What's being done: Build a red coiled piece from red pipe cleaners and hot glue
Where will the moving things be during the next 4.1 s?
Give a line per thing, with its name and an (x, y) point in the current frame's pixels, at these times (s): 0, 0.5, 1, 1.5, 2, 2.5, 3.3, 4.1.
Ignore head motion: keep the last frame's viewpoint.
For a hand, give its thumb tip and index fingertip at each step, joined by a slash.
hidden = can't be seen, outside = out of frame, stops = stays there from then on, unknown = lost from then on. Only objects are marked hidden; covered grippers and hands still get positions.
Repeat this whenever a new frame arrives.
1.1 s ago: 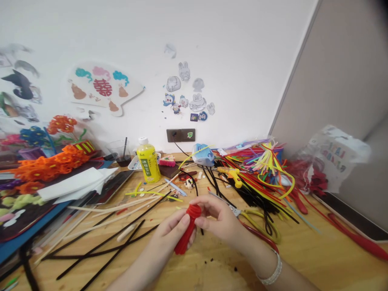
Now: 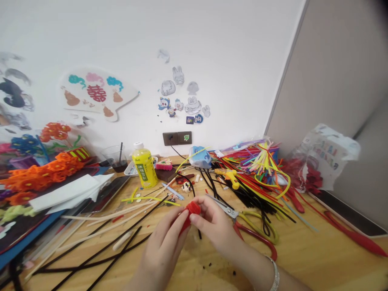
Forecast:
red coiled pipe cleaner piece: (190, 214) (180, 221) (186, 222) (186, 219) (182, 219) (178, 216) (185, 218) (185, 224)
left hand: (182, 228)/(190, 212) (180, 228)/(184, 213) (187, 220)/(187, 219) (188, 227)/(190, 208) (188, 219)/(188, 212) (184, 216)/(183, 210) (189, 225)/(191, 214) (189, 223)/(191, 225)
right hand: (188, 216)/(189, 207) (188, 221)/(186, 205) (191, 222)/(187, 206) (190, 217)/(187, 208) (189, 223)/(183, 202) (188, 225)/(184, 196) (190, 217)/(185, 210) (191, 223)/(187, 206)

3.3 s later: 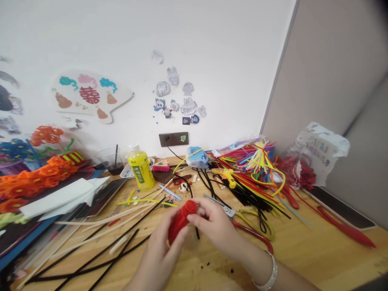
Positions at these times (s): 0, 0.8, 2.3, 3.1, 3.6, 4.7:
left hand: (186, 226)/(188, 214) (185, 224)/(188, 226) (185, 224)/(189, 239) unknown
right hand: (186, 217)/(182, 211) (187, 224)/(183, 207) (188, 223)/(183, 220) (187, 215)/(182, 214) (188, 219)/(184, 223) (190, 220)/(180, 215)

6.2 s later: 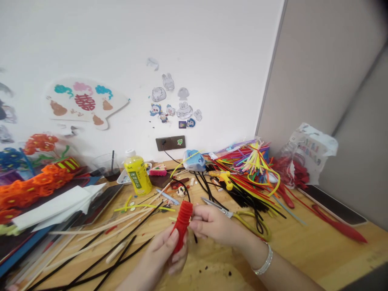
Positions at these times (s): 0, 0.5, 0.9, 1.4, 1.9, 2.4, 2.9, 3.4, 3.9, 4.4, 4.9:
red coiled pipe cleaner piece: (181, 225) (181, 221) (182, 227) (183, 228) (183, 223) (181, 224) (178, 221) (176, 224) (171, 226) (172, 226) (171, 229)
left hand: (181, 231)/(183, 250) (187, 227)/(186, 243) (179, 230)/(184, 251) (178, 235)/(184, 257) (187, 227)/(186, 215) (182, 226)/(180, 215) (183, 227)/(178, 218) (181, 222)/(178, 210) (184, 220)/(176, 209) (182, 221)/(175, 207) (180, 227)/(174, 208)
right hand: (188, 227)/(181, 229) (182, 222)/(177, 220) (183, 229)/(181, 228) (188, 231)/(181, 231) (185, 229)/(180, 227) (184, 221)/(187, 215) (187, 220)/(178, 218) (183, 223)/(178, 218) (181, 226)/(179, 225) (180, 228)/(177, 226) (181, 233)/(177, 227)

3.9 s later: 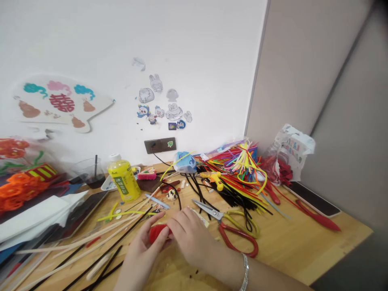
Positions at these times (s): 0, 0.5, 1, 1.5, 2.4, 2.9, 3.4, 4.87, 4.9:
red coiled pipe cleaner piece: (159, 233) (160, 233) (159, 237) (165, 232) (143, 213) (148, 214) (152, 217) (170, 236) (170, 236)
left hand: (172, 226)/(165, 214) (171, 227)/(163, 213) (168, 233)/(162, 214) (170, 231)/(161, 211) (151, 210)/(144, 206) (156, 212)/(148, 208) (158, 216)/(152, 211) (171, 237)/(169, 214) (171, 237)/(170, 214)
right hand: (170, 232)/(168, 231) (168, 235)/(166, 233) (168, 240)/(165, 234) (169, 236)/(168, 223) (185, 218)/(185, 219) (230, 185)/(232, 183) (239, 177)/(239, 178) (174, 235)/(174, 238) (174, 236)/(174, 237)

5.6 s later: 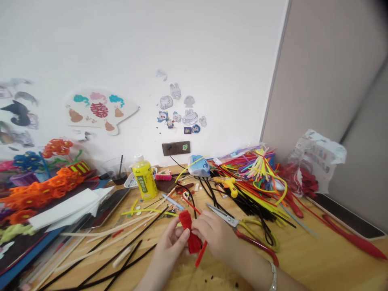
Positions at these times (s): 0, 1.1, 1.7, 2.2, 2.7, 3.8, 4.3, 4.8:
red pipe cleaner: (204, 247) (204, 245) (202, 250) (201, 249) (198, 249) (194, 226) (211, 206) (213, 208)
right hand: (193, 228)/(193, 234) (194, 228)/(193, 231) (194, 230)/(195, 233) (194, 229)/(195, 231) (193, 228)/(193, 232) (197, 224)/(201, 229) (196, 228)/(206, 241) (197, 230)/(200, 246)

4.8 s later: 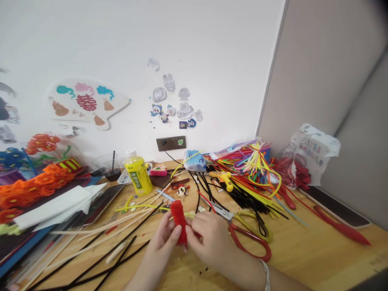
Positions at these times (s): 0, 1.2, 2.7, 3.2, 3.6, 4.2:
right hand: (191, 225)/(195, 240) (190, 223)/(190, 228) (190, 221)/(190, 230) (189, 225)/(189, 233) stops

